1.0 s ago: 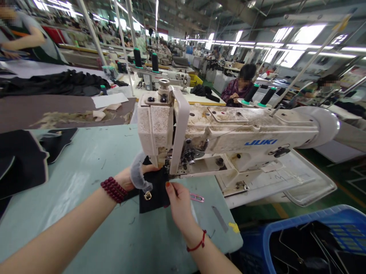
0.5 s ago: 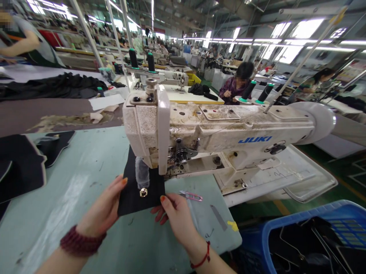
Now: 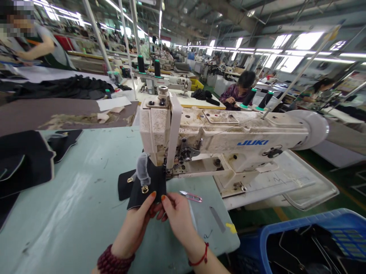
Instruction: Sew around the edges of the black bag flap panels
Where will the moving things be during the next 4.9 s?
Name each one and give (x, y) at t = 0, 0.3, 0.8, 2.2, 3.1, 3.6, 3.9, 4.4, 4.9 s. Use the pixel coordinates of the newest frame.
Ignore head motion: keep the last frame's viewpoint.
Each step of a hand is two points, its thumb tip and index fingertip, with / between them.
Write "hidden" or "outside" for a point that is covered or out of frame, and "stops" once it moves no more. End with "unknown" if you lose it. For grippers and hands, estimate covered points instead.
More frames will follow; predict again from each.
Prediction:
black flap panel with wrapped handle: (146, 181) (147, 178) (147, 180) (145, 166) (137, 179) (140, 177) (141, 178) (127, 189) (125, 195)
sewing machine handwheel: (315, 129) (315, 129) (315, 129) (315, 129) (308, 128) (305, 127) (307, 126) (311, 126) (311, 126)
left hand: (157, 193)/(156, 196) (160, 195)/(154, 190) (160, 191)/(156, 186) (157, 172)/(157, 183) (159, 179)/(164, 187) (159, 188)/(162, 185) (131, 197)/(135, 186) (150, 192)/(159, 171) (155, 190)/(160, 171)
right hand: (162, 195)/(159, 204) (165, 194)/(162, 205) (163, 189)/(161, 201) (167, 178)/(162, 185) unknown

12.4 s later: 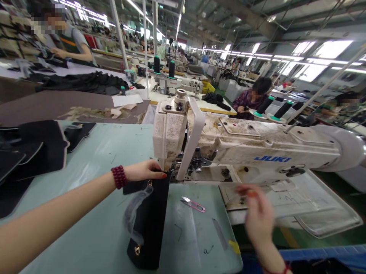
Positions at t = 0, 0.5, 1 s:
black flap panel with wrapped handle: (148, 217) (152, 224) (153, 223)
right hand: (225, 196)/(217, 192) (167, 184)/(167, 196) (167, 182)/(168, 195)

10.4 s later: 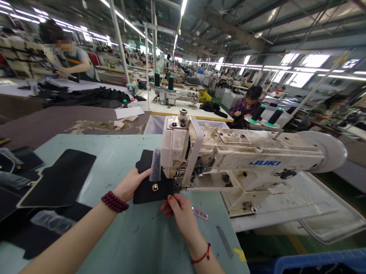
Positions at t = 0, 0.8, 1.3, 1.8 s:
left hand: (157, 170)/(158, 167) (156, 169)/(158, 172) (158, 189)/(158, 186) (158, 186)/(159, 184)
right hand: (169, 194)/(165, 206) (171, 189)/(165, 199) (171, 189)/(165, 199) (171, 185)/(164, 195)

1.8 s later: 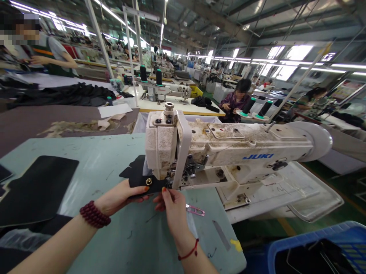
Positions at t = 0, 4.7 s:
black flap panel with wrapped handle: (145, 175) (142, 197)
left hand: (149, 188)/(151, 185) (149, 201)/(158, 179)
right hand: (164, 186)/(157, 196) (324, 133)/(318, 133)

